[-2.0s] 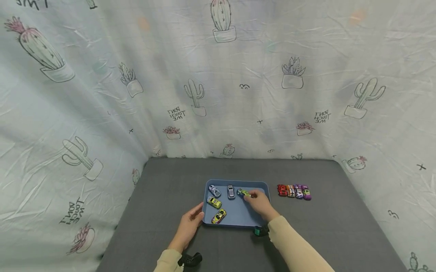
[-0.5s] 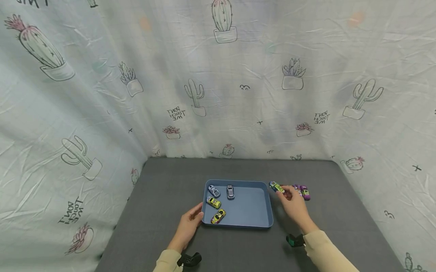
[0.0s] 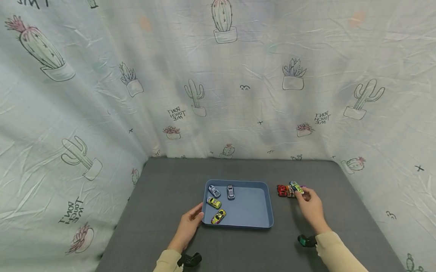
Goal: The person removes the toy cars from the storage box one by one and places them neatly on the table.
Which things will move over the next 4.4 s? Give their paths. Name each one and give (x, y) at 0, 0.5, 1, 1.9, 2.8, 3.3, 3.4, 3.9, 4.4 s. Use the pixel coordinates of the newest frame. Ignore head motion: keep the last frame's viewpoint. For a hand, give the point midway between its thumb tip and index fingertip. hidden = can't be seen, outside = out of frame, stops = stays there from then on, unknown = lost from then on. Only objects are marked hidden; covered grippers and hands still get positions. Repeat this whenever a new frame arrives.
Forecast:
green and blue toy car: (296, 187) (314, 190) stops
right hand: (299, 191) (318, 195) (320, 196) (319, 196) (321, 195) (300, 190) (293, 189) (262, 187) (243, 189)

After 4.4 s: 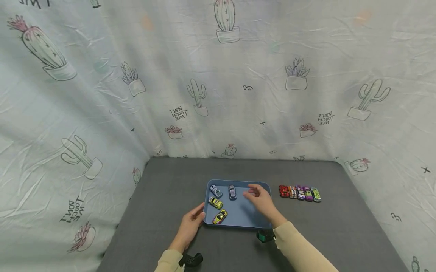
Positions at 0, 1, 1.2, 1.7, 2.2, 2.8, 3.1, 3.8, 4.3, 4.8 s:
silver toy car: (232, 193) (232, 192) (232, 191) (234, 191) (234, 193) (251, 190) (265, 189) (282, 196) (286, 203) (287, 205)
right hand: (244, 190) (232, 195) (232, 195) (234, 196) (234, 198) (252, 196) (265, 196) (283, 202) (286, 208) (288, 210)

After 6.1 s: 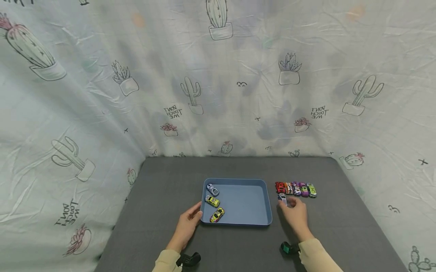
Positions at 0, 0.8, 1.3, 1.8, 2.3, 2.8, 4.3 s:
yellow and black toy car: (217, 215) (217, 215) (217, 215) (217, 215) (216, 215) (219, 215) (243, 198)
right hand: (284, 201) (247, 196) (223, 208) (216, 213) (214, 216) (216, 218) (241, 201)

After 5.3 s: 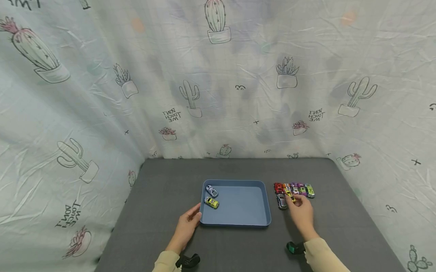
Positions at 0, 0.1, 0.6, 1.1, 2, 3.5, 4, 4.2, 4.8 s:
right hand: (289, 197) (291, 198) (293, 203) (291, 203) (293, 204) (276, 193) (253, 193) (241, 194) (218, 202)

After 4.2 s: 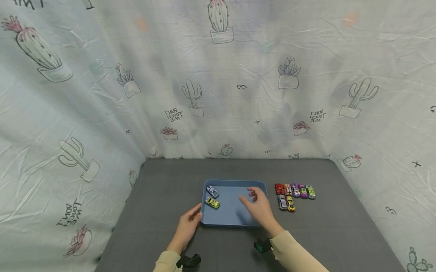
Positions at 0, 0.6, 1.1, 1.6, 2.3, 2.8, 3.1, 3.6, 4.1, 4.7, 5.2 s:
lime yellow and white toy car: (213, 202) (213, 202) (213, 202) (214, 203) (216, 204) (225, 198) (234, 195) (250, 194) (267, 196) (294, 197) (300, 202)
right hand: (242, 194) (219, 202) (213, 207) (214, 208) (214, 209) (223, 203) (233, 199) (249, 198) (267, 200) (295, 201) (303, 207)

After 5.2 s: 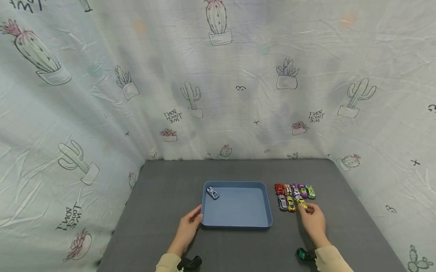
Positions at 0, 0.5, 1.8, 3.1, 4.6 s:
right hand: (303, 207) (301, 207) (302, 207) (254, 186) (211, 198)

